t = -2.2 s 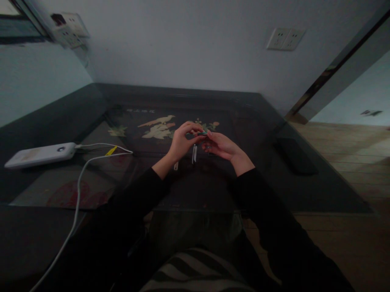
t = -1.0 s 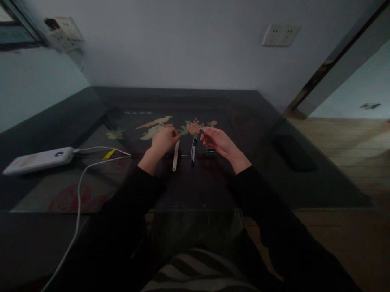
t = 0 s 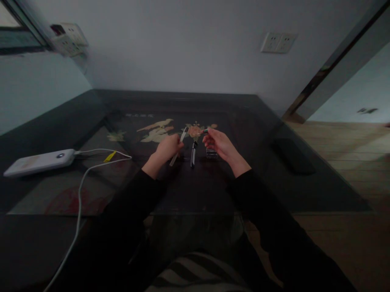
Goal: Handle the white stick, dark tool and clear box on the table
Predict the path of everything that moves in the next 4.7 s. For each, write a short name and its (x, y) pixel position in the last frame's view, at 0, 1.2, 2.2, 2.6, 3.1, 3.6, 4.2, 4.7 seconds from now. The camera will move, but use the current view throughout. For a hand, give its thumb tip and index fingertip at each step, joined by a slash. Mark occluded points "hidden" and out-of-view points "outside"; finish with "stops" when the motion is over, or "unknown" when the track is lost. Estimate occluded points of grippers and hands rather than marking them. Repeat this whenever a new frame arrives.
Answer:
white stick (nail file): (179, 146) (203, 132) (201, 133) (201, 133) (203, 134) (206, 134) (203, 133) (201, 133)
left hand: (181, 145)/(180, 146) (205, 138)/(207, 139) (202, 138)/(204, 139) (202, 138)/(204, 138) (203, 140)/(204, 143) (207, 140)/(207, 145) (206, 138)/(205, 144) (203, 138)/(202, 143)
right hand: (205, 127)/(202, 134) (217, 121)/(212, 125) (214, 125)/(209, 125) (216, 123)/(212, 131) (215, 123)/(210, 128) (215, 122)/(210, 123) (216, 122)/(211, 127) (215, 121)/(212, 131)

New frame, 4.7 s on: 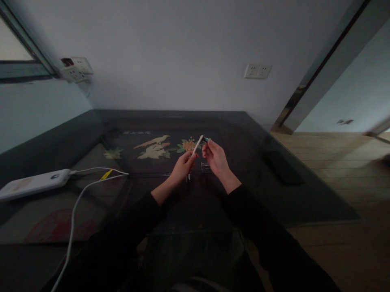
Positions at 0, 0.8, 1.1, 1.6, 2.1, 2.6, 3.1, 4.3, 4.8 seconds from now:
right hand: (208, 139)/(205, 147) (208, 139)/(203, 139) (208, 139)/(203, 141) (208, 140)/(204, 144) (208, 140)/(203, 139) (208, 140)/(205, 145) (208, 139)/(202, 139) (208, 139)/(203, 138) (208, 139)/(206, 146)

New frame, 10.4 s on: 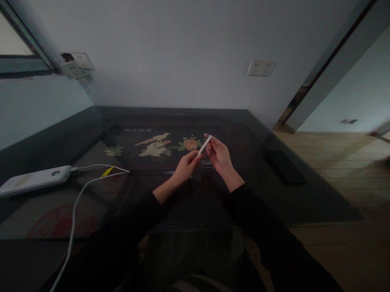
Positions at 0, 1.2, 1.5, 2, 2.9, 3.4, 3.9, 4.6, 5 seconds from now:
right hand: (210, 138)/(205, 136) (211, 138)/(205, 137) (210, 137)/(205, 137) (209, 138)/(207, 142) (210, 138)/(206, 141) (209, 139)/(207, 143) (210, 138)/(204, 137) (209, 138)/(208, 144) (210, 138)/(206, 142)

